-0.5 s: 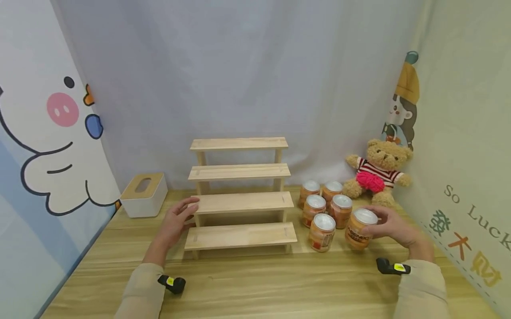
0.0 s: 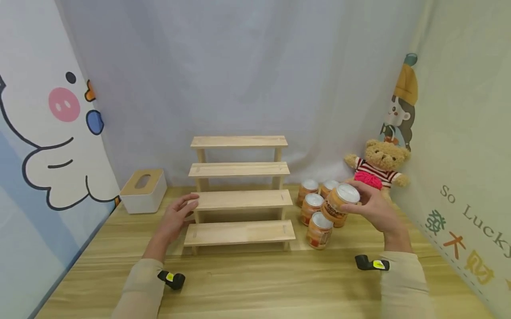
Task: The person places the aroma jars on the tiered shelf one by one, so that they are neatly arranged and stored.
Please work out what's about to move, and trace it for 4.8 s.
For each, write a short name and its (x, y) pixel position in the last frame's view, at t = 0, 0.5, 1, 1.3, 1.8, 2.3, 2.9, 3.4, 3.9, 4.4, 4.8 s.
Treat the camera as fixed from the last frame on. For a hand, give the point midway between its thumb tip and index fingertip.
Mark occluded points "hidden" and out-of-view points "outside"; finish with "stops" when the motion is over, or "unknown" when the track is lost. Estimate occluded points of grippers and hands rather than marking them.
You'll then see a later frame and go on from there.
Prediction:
orange aroma jar with white lid: (340, 203) (294, 182) (260, 163) (243, 157) (228, 156) stops
right hand: (333, 194) (289, 173) (254, 152) (236, 147) (223, 147) (221, 147) (226, 147) (258, 151) (296, 176) (307, 202) (308, 212)

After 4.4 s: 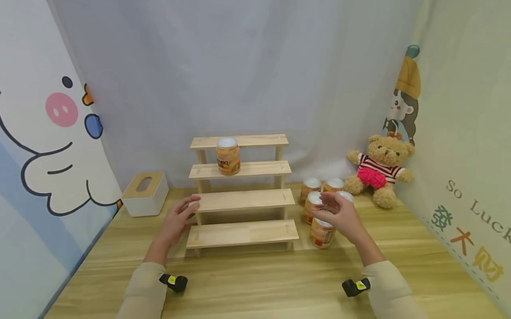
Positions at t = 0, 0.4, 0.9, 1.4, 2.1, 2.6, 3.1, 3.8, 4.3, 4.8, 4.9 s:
orange aroma jar with white lid: (322, 231) (322, 230) (323, 230) (323, 229) (316, 208) (290, 171) (271, 156) (265, 155) stops
right hand: (310, 201) (311, 211) (314, 217) (315, 217) (309, 196) (284, 161) (263, 146) (258, 145) (260, 144) (287, 151) (293, 156)

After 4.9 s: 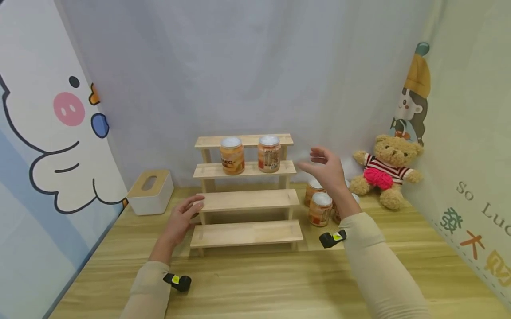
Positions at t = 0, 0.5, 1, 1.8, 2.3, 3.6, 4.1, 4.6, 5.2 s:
orange aroma jar with white lid: (346, 208) (346, 208) (346, 208) (346, 208) (347, 208) (278, 185) (242, 187) (237, 186) (233, 187)
right hand: (298, 156) (326, 177) (338, 188) (339, 197) (340, 195) (271, 173) (236, 176) (230, 175) (228, 177)

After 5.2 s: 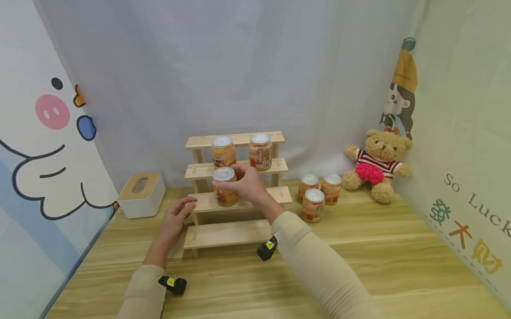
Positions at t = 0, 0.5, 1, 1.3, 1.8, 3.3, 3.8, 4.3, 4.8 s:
orange aroma jar with white lid: (313, 206) (313, 206) (313, 206) (313, 206) (313, 206) (314, 206) (316, 191) (293, 182) (267, 184)
right hand: (220, 176) (220, 177) (251, 172) (291, 174) (312, 189) (309, 193) (310, 180) (287, 173) (262, 173)

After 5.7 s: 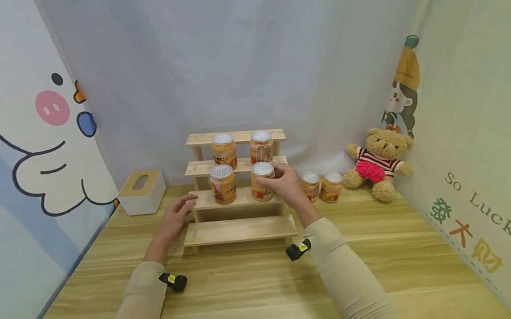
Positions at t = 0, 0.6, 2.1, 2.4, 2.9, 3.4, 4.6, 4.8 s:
orange aroma jar with white lid: (331, 188) (331, 188) (331, 188) (331, 188) (331, 187) (333, 185) (304, 191) (291, 199)
right hand: (256, 171) (265, 172) (327, 175) (323, 177) (322, 176) (325, 174) (299, 180) (286, 189)

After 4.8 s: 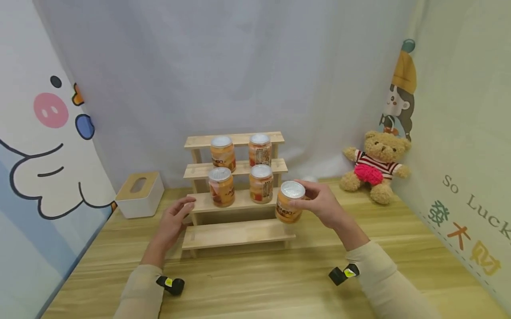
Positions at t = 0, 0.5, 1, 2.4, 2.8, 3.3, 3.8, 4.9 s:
orange aroma jar with white lid: (290, 201) (261, 212) (234, 220) (225, 221) stops
right hand: (285, 191) (255, 200) (231, 207) (223, 210) (251, 198) (293, 179) (309, 180) (299, 180)

